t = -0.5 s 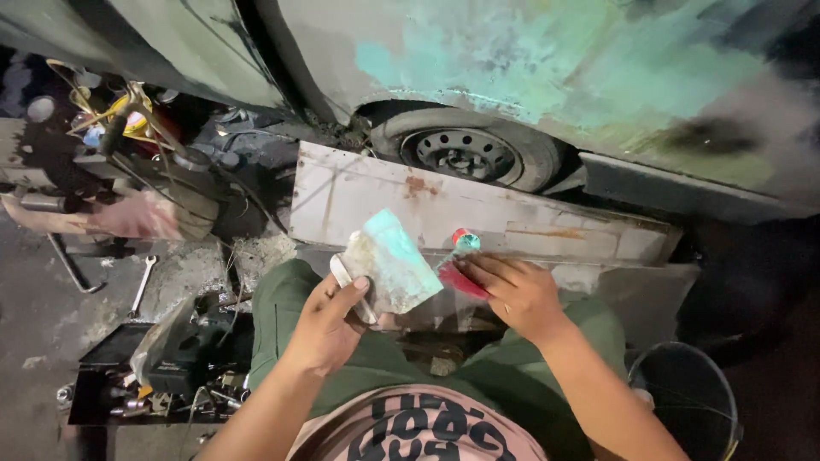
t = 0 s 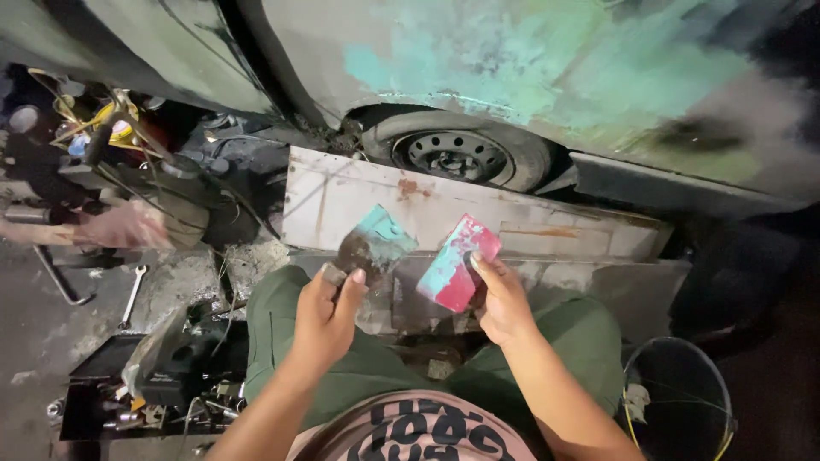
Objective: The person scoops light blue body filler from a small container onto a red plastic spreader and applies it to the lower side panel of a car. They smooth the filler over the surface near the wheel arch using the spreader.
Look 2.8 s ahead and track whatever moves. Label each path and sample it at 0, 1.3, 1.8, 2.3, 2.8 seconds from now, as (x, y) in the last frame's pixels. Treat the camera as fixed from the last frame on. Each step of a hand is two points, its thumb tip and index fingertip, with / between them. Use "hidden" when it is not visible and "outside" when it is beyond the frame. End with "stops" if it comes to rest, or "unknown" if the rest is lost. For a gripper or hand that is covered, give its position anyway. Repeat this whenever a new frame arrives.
red plastic spreader: (459, 262) outside outside outside (393, 143)
metal scraper with light blue filler: (372, 247) (343, 233) (357, 230) (336, 220) (328, 221)
left hand: (351, 280)/(357, 287) (334, 241)/(342, 232) (348, 241)/(355, 240) (327, 231)/(333, 229) (322, 227)/(328, 224)
right hand: (473, 258)/(467, 253) outside outside (355, 12)/outside (396, 140)/(405, 137)

